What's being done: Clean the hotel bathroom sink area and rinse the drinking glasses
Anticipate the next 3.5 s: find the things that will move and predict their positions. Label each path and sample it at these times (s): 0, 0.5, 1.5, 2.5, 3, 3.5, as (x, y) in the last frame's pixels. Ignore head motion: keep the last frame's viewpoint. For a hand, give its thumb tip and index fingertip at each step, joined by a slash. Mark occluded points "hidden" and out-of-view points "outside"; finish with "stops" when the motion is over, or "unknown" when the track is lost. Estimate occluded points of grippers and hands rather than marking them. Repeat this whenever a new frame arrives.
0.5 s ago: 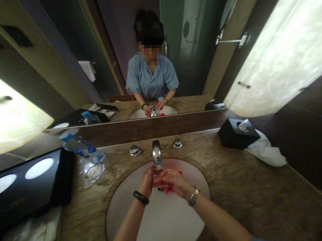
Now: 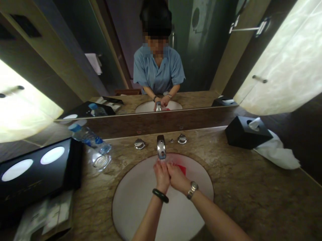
clear drinking glass: (161, 171) (158, 171) (162, 178) (88, 218) (80, 198) (80, 198)
red scouring pad: (178, 173) (178, 173) (178, 173) (173, 178) (173, 174) (180, 185)
right hand: (167, 176)/(162, 173) (161, 166)/(159, 166) (202, 189)/(200, 188) (161, 164)/(162, 164) (174, 188)/(170, 184) (187, 194)/(182, 195)

